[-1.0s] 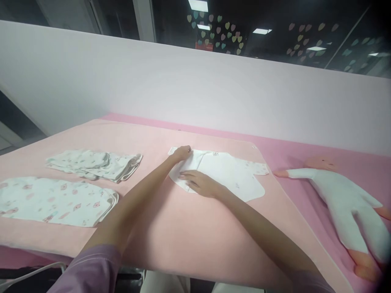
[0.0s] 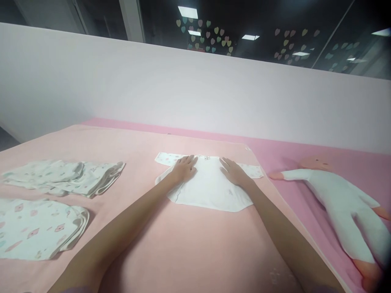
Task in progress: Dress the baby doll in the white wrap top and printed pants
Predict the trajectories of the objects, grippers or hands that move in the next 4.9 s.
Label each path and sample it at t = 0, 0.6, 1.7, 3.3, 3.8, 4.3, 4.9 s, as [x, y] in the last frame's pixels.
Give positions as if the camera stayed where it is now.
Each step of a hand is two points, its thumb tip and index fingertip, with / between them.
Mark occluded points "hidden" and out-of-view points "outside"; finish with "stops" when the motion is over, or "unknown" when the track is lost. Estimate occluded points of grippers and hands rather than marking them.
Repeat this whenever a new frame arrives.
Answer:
white wrap top: [209, 181] [206, 179] [205, 179] [203, 174] [202, 182] stops
baby doll: [341, 199] [341, 199] [341, 199] [341, 199] [345, 199] [296, 186] [224, 178]
left hand: [193, 167]/[197, 158] [196, 165]/[197, 155] [200, 154]/[196, 159] [241, 197]/[238, 181] [297, 181]/[287, 173] [248, 163]/[241, 160] [193, 171]/[194, 167]

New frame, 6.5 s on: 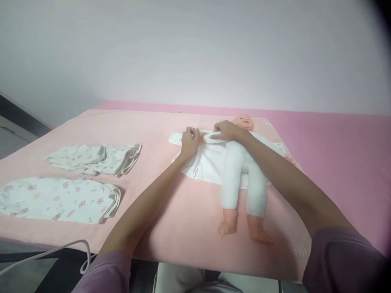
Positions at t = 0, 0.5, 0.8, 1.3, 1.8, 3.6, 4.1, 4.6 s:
white wrap top: [213, 161] [213, 161] [205, 159] [249, 164] [245, 170] [245, 151] [246, 153] [248, 156]
baby doll: [244, 159] [244, 153] [232, 151] [223, 151] [224, 155] [222, 151] stops
left hand: [197, 129]/[195, 134] [206, 135]/[207, 139] [207, 130]/[208, 139] [215, 128]/[214, 124] [253, 140]/[249, 136] [178, 148]/[175, 140] [179, 151]/[174, 158] [203, 130]/[197, 135]
right hand: [211, 137]/[216, 135] [262, 155]/[263, 135] [250, 140]/[251, 132] [239, 140]/[241, 131] [243, 153]/[249, 155] [277, 154]/[279, 150] [274, 166]/[276, 176] [251, 134]/[252, 138]

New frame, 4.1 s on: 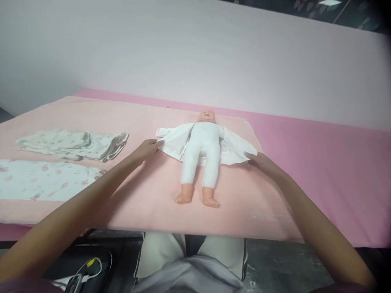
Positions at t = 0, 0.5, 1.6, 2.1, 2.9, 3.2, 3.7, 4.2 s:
white wrap top: [227, 147] [228, 150] [227, 147] [227, 148] [228, 151] [227, 149] [226, 157] [225, 158]
left hand: [166, 141]/[161, 148] [188, 123]/[184, 129] [171, 127]/[167, 131] [166, 131]/[164, 131] [183, 165]/[184, 166] [182, 161]/[182, 162] [189, 125]/[190, 122] [191, 131]/[195, 122]
right hand: [244, 154]/[246, 163] [230, 129]/[231, 134] [245, 140]/[249, 145] [246, 151]/[252, 153] [224, 171]/[222, 170] [230, 164]/[227, 163] [225, 134]/[225, 131] [225, 138]/[227, 128]

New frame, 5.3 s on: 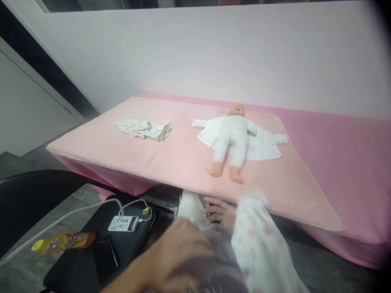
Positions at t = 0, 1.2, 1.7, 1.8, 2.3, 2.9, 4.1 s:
printed baby pants: [261, 248] [248, 105] [242, 115] [244, 117] [247, 114] [244, 136] [246, 142]
left hand: [196, 287]/[213, 261] [254, 65]/[254, 75] [271, 79]/[259, 77] [270, 82]/[261, 79] [261, 79]/[260, 59] [258, 102]/[257, 97] [267, 100]/[259, 101]
right hand: [223, 205]/[213, 204] [252, 109]/[249, 95] [270, 91]/[279, 70] [271, 90]/[274, 76] [277, 93]/[281, 78] [270, 113]/[280, 107] [264, 125]/[259, 124]

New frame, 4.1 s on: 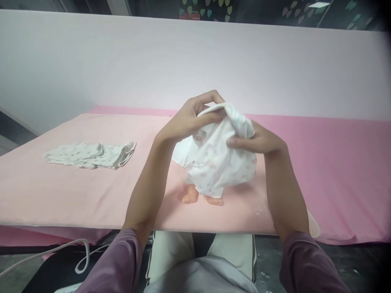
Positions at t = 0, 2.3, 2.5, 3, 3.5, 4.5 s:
printed baby pants: [221, 153] [202, 187] [194, 198] [196, 194] [205, 186] [204, 177]
left hand: [227, 118]/[221, 117] [198, 194]/[197, 177] [183, 201]/[182, 193] [185, 189]/[188, 189] [198, 183]/[197, 174] [207, 168]/[215, 164]

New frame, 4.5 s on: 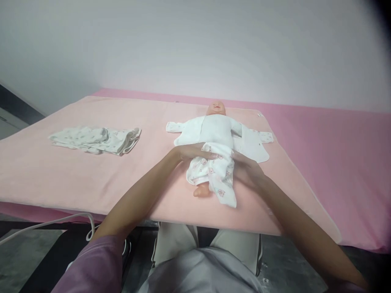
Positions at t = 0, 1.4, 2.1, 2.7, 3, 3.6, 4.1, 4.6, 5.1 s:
printed baby pants: [214, 170] [220, 166] [224, 165] [224, 171] [225, 171] [224, 169] [240, 195] [238, 193] [238, 189]
left hand: [218, 161]/[227, 156] [224, 161]/[226, 155] [223, 172]/[227, 164] [218, 176]/[224, 163] [225, 164]/[226, 164] [222, 174]/[227, 167] [230, 188]/[239, 180] [236, 191]/[241, 181] [231, 184]/[238, 176]
right hand: [230, 152]/[217, 154] [228, 169]/[222, 171] [233, 156]/[223, 159] [230, 162]/[218, 160] [236, 179]/[219, 164] [231, 175]/[223, 157] [245, 206]/[247, 204] [248, 199]/[248, 196] [243, 192]/[242, 188]

